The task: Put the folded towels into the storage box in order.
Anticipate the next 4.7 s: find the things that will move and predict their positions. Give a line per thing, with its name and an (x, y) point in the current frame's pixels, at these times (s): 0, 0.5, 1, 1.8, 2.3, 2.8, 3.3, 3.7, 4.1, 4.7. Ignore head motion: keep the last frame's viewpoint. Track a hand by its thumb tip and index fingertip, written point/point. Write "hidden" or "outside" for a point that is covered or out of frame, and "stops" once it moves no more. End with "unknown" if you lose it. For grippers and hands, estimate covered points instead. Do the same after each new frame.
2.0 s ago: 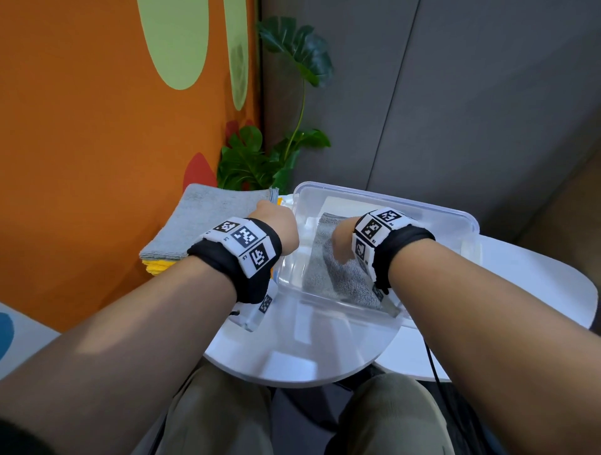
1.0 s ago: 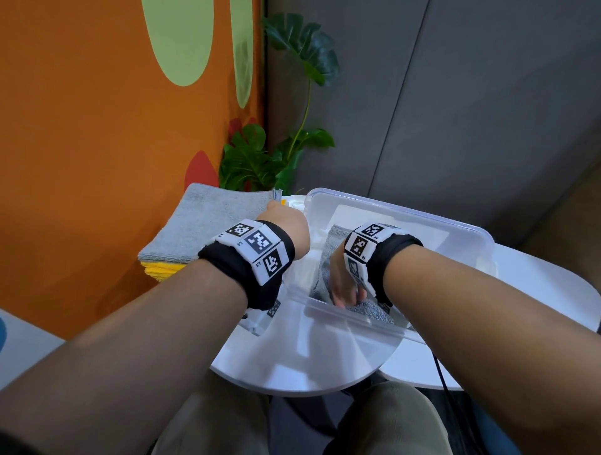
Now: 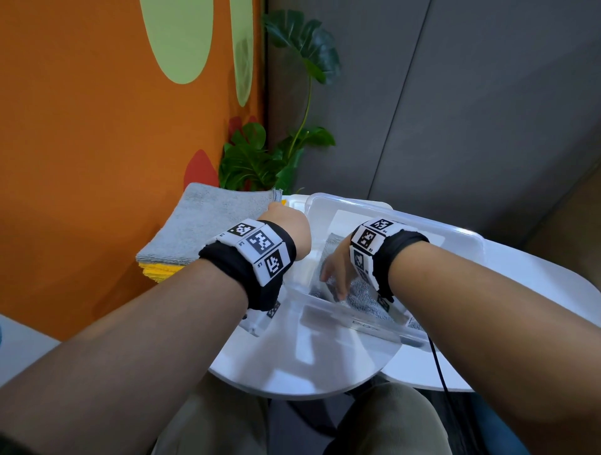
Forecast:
clear plastic storage box: (381, 273) (372, 278) (365, 286) stops
gray folded towel: (364, 289) (357, 286) (356, 293) (362, 294) (359, 300) stops
gray folded towel: (209, 222) (209, 222) (209, 222) (209, 222) (209, 222) (209, 222) (209, 222) (222, 200) (221, 179) (296, 164)
left hand: (288, 238)/(285, 234) (288, 238)/(282, 236) (289, 238)/(278, 243) (288, 249)/(296, 223) (288, 236)/(292, 222) unknown
right hand: (347, 295)/(330, 284) (357, 272)/(349, 259) (354, 282)/(350, 267) (356, 288)/(344, 279) (332, 260)/(343, 256) unknown

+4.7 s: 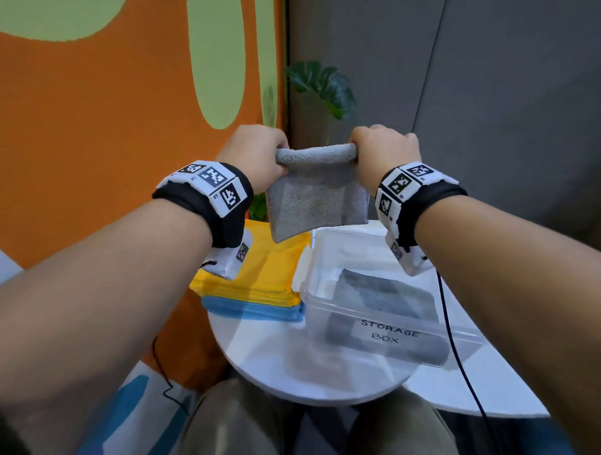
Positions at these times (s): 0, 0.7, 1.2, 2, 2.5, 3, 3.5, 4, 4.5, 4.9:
gray folded towel: (317, 190) (394, 256) (399, 271) (391, 278) (400, 244) (396, 270) (393, 246) (399, 208) (405, 201) (398, 212)
left hand: (284, 164)/(286, 159) (351, 224)/(354, 213) (350, 238)/(360, 235) (354, 242)/(349, 237) (357, 202)/(357, 205) (351, 250)/(352, 242) (354, 207)/(355, 208) (358, 158)/(355, 151) (359, 155)/(375, 155) (355, 206)/(375, 158)
right hand: (367, 156)/(354, 149) (432, 249)/(432, 231) (443, 259)/(446, 253) (422, 274)/(428, 259) (445, 228)/(451, 226) (437, 280)/(437, 265) (435, 237)/(452, 237) (458, 194)/(462, 192) (469, 185)/(466, 180) (430, 218)/(439, 180)

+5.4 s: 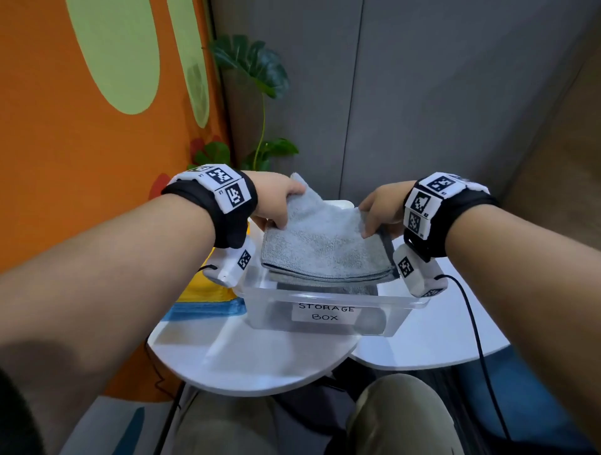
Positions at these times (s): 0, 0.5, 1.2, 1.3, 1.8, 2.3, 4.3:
gray folded towel: (327, 239) (332, 256) (326, 276) (326, 276) (324, 281) (324, 286) (315, 281)
yellow folded towel: (207, 284) (207, 284) (207, 284) (207, 284) (207, 284) (207, 284) (141, 208)
left hand: (279, 227)/(301, 201) (287, 253)/(298, 239) (295, 240)/(305, 213) (288, 231)/(292, 211) (252, 256)/(244, 252) (256, 255)/(247, 254) (152, 180)/(160, 165)
right hand: (362, 239)/(360, 226) (369, 262)/(367, 253) (360, 252)/(358, 229) (352, 256)/(350, 231) (287, 289)/(262, 277) (293, 297)/(268, 294) (198, 206)/(223, 222)

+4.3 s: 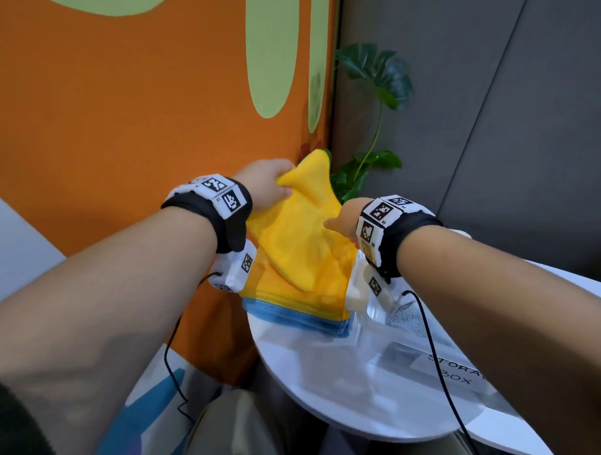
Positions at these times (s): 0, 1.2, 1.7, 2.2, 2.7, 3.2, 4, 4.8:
yellow folded towel: (299, 220) (297, 173) (304, 201) (307, 215) (334, 207) (441, 247) (479, 333) (468, 326)
left hand: (292, 188)/(298, 173) (271, 154)/(260, 158) (271, 171)/(277, 166) (273, 185)/(285, 174) (292, 206)/(298, 163) (388, 237)/(393, 194) (435, 318)/(425, 299) (426, 312)/(408, 305)
right hand: (328, 219)/(350, 240) (331, 186)/(332, 187) (341, 195)/(344, 197) (356, 193)/(356, 192) (367, 193)/(368, 172) (490, 232)/(484, 219) (529, 322)/(516, 314) (502, 304)/(503, 296)

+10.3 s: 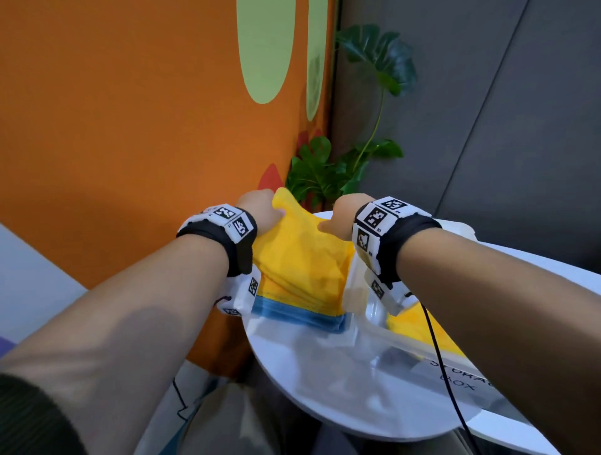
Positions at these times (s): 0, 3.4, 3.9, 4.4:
yellow folded towel: (300, 249) hidden hidden (462, 320)

